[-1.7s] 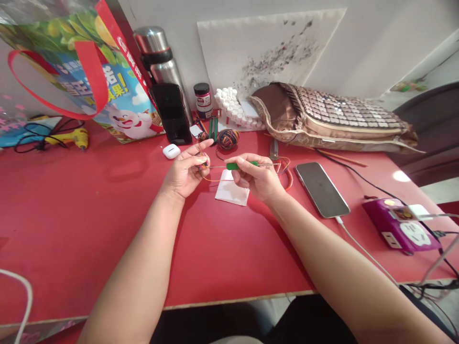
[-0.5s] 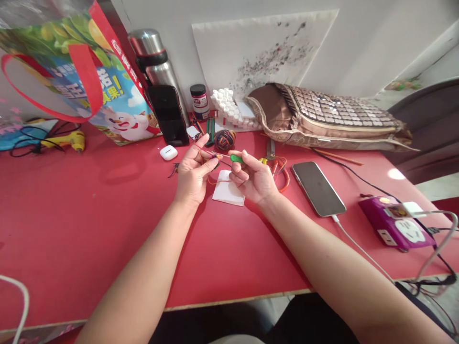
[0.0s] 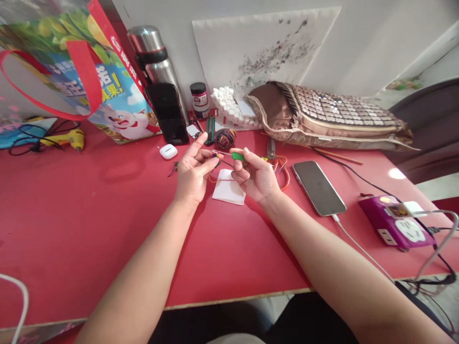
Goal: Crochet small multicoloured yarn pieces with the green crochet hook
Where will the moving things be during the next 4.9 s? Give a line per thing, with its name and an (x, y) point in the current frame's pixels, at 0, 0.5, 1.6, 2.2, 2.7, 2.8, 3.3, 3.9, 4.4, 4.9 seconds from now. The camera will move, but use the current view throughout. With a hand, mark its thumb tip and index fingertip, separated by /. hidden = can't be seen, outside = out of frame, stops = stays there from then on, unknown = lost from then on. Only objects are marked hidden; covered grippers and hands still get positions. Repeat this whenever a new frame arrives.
green crochet hook: (240, 157) (238, 158) (244, 159) (245, 157) (246, 155) (247, 154) (246, 155) (248, 145) (245, 153) (244, 155)
small multicoloured crochet piece: (215, 160) (217, 161) (221, 166) (227, 162) (230, 160) (229, 160) (229, 162) (237, 149) (230, 161) (226, 161)
left hand: (220, 157)/(210, 135) (224, 158)/(207, 131) (219, 156)/(207, 135) (224, 165)/(216, 142) (217, 149)/(222, 156) (210, 147)/(217, 166) (219, 161)/(209, 161) (181, 145)/(182, 143) (232, 159)/(226, 148) (228, 157)/(223, 161)
right hand: (239, 146)/(232, 151) (237, 147)/(230, 152) (228, 148)/(226, 153) (234, 139)/(232, 146) (239, 137)/(237, 142) (240, 137)/(237, 142) (237, 138)/(235, 144) (254, 129)/(256, 135) (243, 137)/(243, 143) (240, 138)/(242, 144)

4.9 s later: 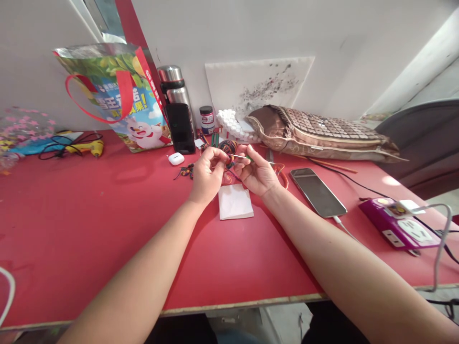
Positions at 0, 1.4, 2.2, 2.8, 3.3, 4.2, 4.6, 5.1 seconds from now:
small multicoloured crochet piece: (229, 162) (225, 162) (219, 164) (224, 162) (223, 162) (222, 162) stops
left hand: (231, 158)/(226, 161) (227, 157)/(227, 155) (222, 157)/(222, 156) (227, 158)/(224, 151) (227, 159)/(222, 150) (225, 157)/(219, 151) (226, 158)/(222, 148) (224, 158)/(223, 148)
right hand: (241, 143)/(243, 148) (244, 139)/(230, 147) (246, 137)/(220, 155) (235, 149)/(230, 151) (233, 150)/(228, 153) (227, 152)/(225, 156) (232, 153)/(228, 153) (236, 153)/(231, 153)

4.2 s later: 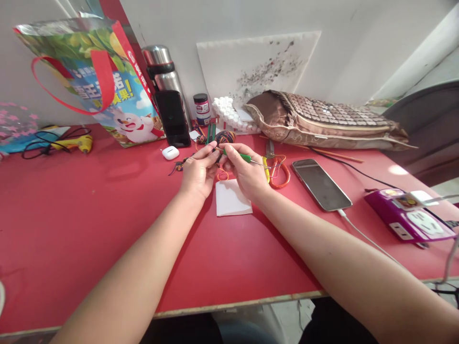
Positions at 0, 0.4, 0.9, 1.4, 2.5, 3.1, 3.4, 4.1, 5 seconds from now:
green crochet hook: (240, 156) (241, 153) (239, 150) (242, 150) (247, 150) (248, 149) (250, 149) (244, 151) (246, 150)
small multicoloured crochet piece: (218, 156) (217, 157) (216, 157) (213, 158) (211, 162) (209, 166) (208, 168) (215, 151) (218, 153)
left hand: (222, 150)/(215, 144) (222, 150)/(218, 140) (220, 151)/(218, 139) (217, 152)/(218, 140) (213, 159)/(222, 146) (209, 157)/(220, 146) (211, 158)/(222, 147) (223, 151)/(220, 141) (223, 146)/(217, 137)
right hand: (223, 144)/(221, 149) (228, 145)/(224, 145) (233, 144)/(227, 145) (235, 144)/(229, 145) (233, 142)/(233, 150) (234, 140)/(234, 150) (236, 140)/(235, 151) (232, 142)/(230, 146) (232, 142)/(231, 143)

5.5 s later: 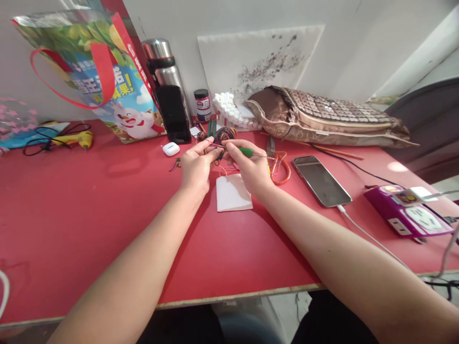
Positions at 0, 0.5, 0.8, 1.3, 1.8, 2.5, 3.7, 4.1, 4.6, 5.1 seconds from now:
small multicoloured crochet piece: (218, 155) (218, 155) (214, 155) (209, 154) (207, 158) (205, 161) (200, 160) (200, 163) (200, 163) (209, 162)
left hand: (223, 147)/(217, 138) (219, 149)/(219, 141) (218, 149)/(219, 138) (211, 148)/(217, 136) (209, 154)/(219, 139) (208, 154)/(226, 141) (201, 155)/(222, 143) (204, 155)/(220, 144) (205, 155)/(220, 145) (213, 157)/(222, 143)

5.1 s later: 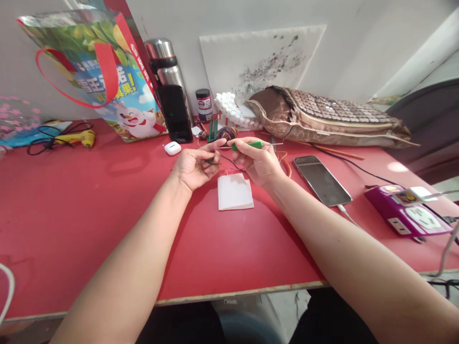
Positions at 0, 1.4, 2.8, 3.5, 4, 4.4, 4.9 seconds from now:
green crochet hook: (247, 145) (241, 152) (248, 147) (245, 147) (241, 149) (248, 146) (249, 148)
small multicoloured crochet piece: (210, 161) (220, 152) (205, 160) (216, 157) (215, 158) (205, 159) (205, 162)
left hand: (214, 156)/(224, 142) (224, 147)/(219, 138) (209, 154)/(222, 142) (223, 149)/(219, 133) (219, 147)/(218, 134) (211, 149)/(218, 133) (210, 152)/(222, 140)
right hand: (232, 141)/(233, 146) (224, 142)/(225, 144) (235, 144)/(231, 147) (234, 138)/(231, 142) (226, 142)/(222, 144) (234, 137)/(230, 143) (236, 142)/(232, 148)

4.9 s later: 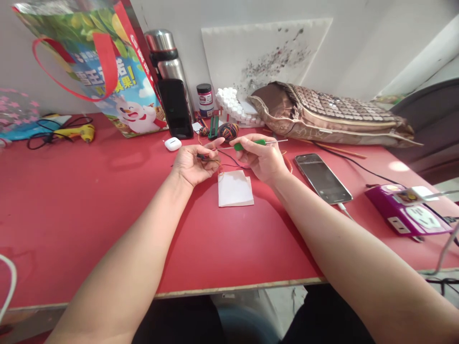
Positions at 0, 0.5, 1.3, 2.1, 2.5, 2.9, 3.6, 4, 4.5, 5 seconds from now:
green crochet hook: (250, 144) (250, 143) (248, 147) (250, 154) (256, 149) (251, 151) (257, 151) stops
small multicoloured crochet piece: (205, 159) (210, 157) (213, 157) (227, 155) (228, 145) (228, 141) (230, 146) (233, 147) stops
left hand: (211, 149)/(222, 136) (215, 150)/(222, 137) (224, 138)/(220, 140) (232, 146)/(235, 134) (233, 147)/(230, 131) (238, 151)/(233, 129) (235, 145)/(229, 132) (235, 147)/(230, 136) (236, 140)/(232, 138) (241, 149)/(235, 139)
right hand: (237, 139)/(233, 144) (237, 134)/(234, 141) (229, 140)/(228, 143) (235, 143)/(229, 141) (242, 140)/(233, 135) (236, 146)/(229, 143) (235, 142)/(240, 145) stops

